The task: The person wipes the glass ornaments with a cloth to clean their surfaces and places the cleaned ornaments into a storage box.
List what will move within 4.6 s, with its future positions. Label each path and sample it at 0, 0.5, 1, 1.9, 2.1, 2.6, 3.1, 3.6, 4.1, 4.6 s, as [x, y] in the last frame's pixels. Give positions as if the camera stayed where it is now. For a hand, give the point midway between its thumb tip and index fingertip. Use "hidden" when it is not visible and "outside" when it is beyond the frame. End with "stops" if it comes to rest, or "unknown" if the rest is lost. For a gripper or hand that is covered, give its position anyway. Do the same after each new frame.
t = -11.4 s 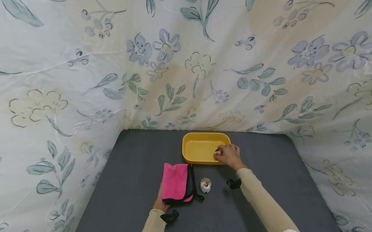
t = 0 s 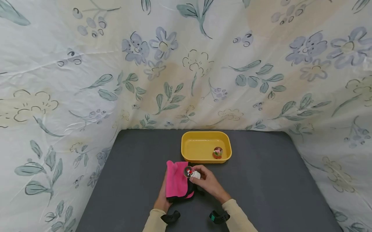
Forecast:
pink cloth with black trim: [178, 180] [181, 180] [184, 179] stops
left hand: [174, 171] [179, 169] [184, 168] [187, 171] [187, 170] [183, 168] stops

